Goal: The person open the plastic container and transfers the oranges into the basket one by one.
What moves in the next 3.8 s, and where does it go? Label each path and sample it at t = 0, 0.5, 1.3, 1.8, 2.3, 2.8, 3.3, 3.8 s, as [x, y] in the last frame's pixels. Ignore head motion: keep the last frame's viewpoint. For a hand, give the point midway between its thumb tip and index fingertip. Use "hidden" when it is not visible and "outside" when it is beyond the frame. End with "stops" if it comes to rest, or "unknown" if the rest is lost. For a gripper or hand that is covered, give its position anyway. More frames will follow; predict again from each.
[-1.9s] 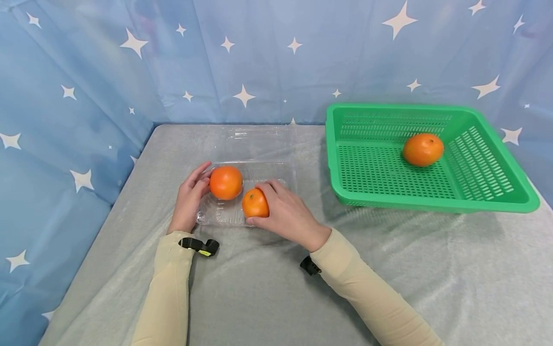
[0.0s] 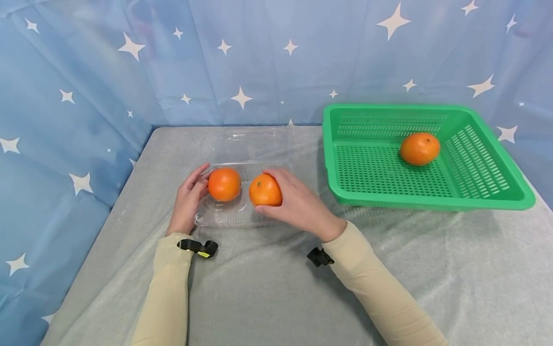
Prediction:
orange: [266, 191] [272, 186] [282, 181] [289, 180] [299, 176] [310, 172] [328, 169] [343, 168]
right hand: [266, 190] [271, 184] [280, 180] [288, 181] [298, 176] [310, 170] [328, 166] [344, 164]

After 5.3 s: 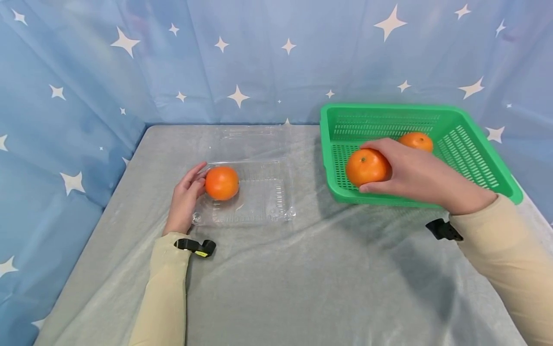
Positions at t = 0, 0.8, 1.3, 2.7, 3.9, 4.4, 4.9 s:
orange: [369, 169] [386, 162] [393, 149] [380, 139] [373, 143] stops
right hand: [368, 171] [386, 163] [393, 149] [382, 137] [376, 140] stops

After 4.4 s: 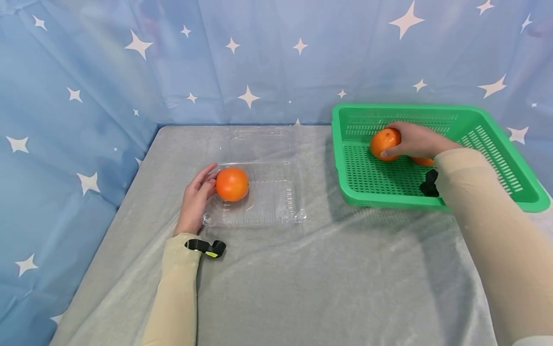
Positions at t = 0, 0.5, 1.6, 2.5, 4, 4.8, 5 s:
right hand: [390, 142] [392, 140] [399, 133] [411, 120] [395, 122] [374, 129] [366, 132]

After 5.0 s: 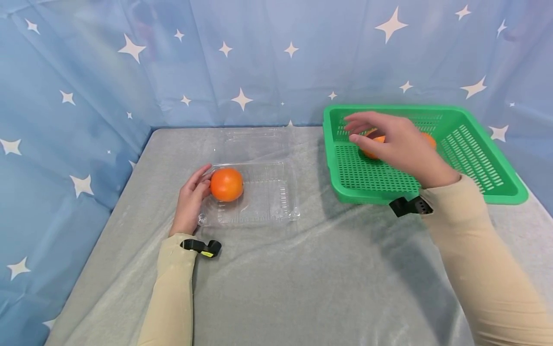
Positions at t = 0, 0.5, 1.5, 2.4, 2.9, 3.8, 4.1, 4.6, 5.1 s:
right hand: [355, 131] [337, 137] [308, 150] [279, 161] [268, 165] [256, 170] [255, 168] [250, 174] [245, 181]

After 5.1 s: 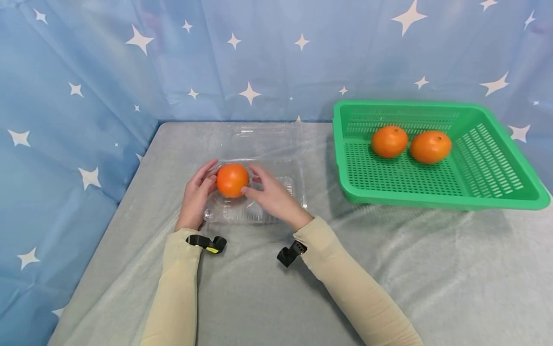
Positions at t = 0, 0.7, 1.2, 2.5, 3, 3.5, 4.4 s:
orange: [233, 181] [233, 181] [233, 191] [232, 202] stops
right hand: [251, 178] [247, 183] [245, 186] [238, 194] stops

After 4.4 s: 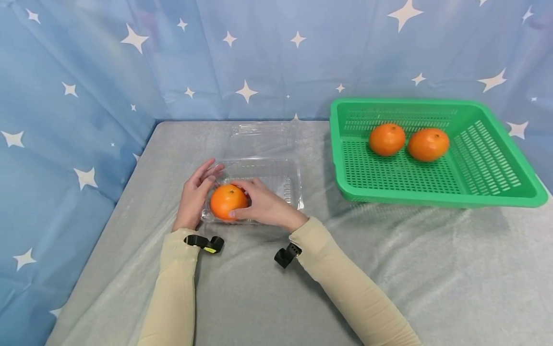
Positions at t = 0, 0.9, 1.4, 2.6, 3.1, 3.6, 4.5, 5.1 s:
orange: [228, 203] [228, 203] [228, 203] [234, 204] [234, 203] [236, 199] [236, 196] [238, 192]

